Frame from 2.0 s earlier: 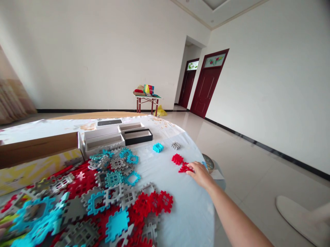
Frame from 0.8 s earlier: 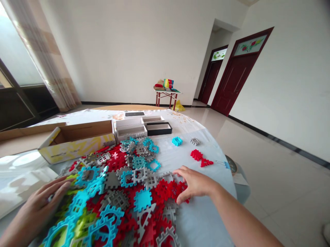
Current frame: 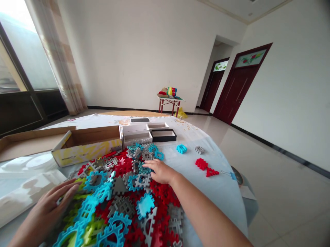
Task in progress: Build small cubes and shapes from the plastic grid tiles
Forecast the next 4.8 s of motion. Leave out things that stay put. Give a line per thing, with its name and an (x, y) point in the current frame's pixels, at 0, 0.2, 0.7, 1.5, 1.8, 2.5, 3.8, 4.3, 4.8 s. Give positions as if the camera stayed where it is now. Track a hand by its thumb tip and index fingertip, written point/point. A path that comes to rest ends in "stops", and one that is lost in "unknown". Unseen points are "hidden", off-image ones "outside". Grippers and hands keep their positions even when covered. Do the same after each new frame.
right hand: (151, 174)/(141, 167) (149, 177)/(142, 171) (155, 162)/(151, 160) (157, 156)/(155, 154) (152, 153)/(150, 153) (154, 154)/(154, 148) (198, 148)/(202, 144) (197, 151)/(200, 145) (189, 144)/(191, 139)

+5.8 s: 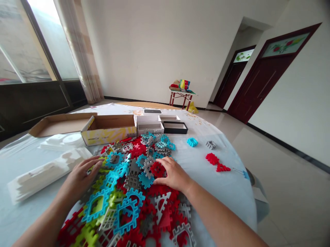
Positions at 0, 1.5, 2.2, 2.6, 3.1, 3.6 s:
right hand: (153, 185)/(155, 160) (167, 170)/(163, 168) (147, 181)/(135, 170) (146, 183)/(132, 177) (149, 183)/(137, 172) (147, 194)/(139, 179)

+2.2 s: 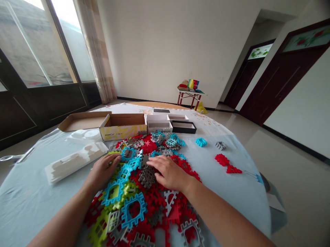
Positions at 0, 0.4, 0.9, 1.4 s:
right hand: (157, 175)/(147, 164) (156, 177)/(144, 170) (158, 177)/(147, 167) (156, 187)/(149, 173)

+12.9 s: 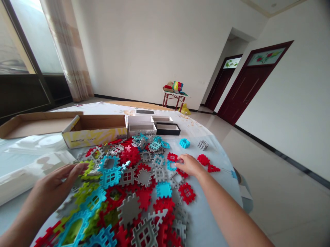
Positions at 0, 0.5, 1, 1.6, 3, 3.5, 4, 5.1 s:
small red square tile: hidden hidden hidden (155, 169) (206, 156) (206, 158) stops
right hand: (176, 164)/(177, 160) (166, 168)/(165, 162) (142, 177)/(140, 163) (157, 171)/(154, 169) (209, 160)/(204, 149) (211, 161)/(200, 155) (202, 155)/(193, 148) (166, 169)/(163, 163)

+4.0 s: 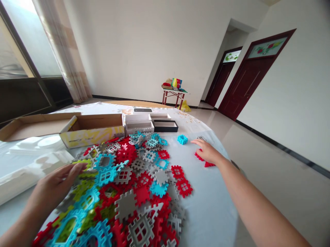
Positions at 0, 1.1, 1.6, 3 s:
right hand: (198, 151)/(190, 144) (163, 165)/(160, 160) (163, 168)/(157, 162) (160, 151)/(156, 148)

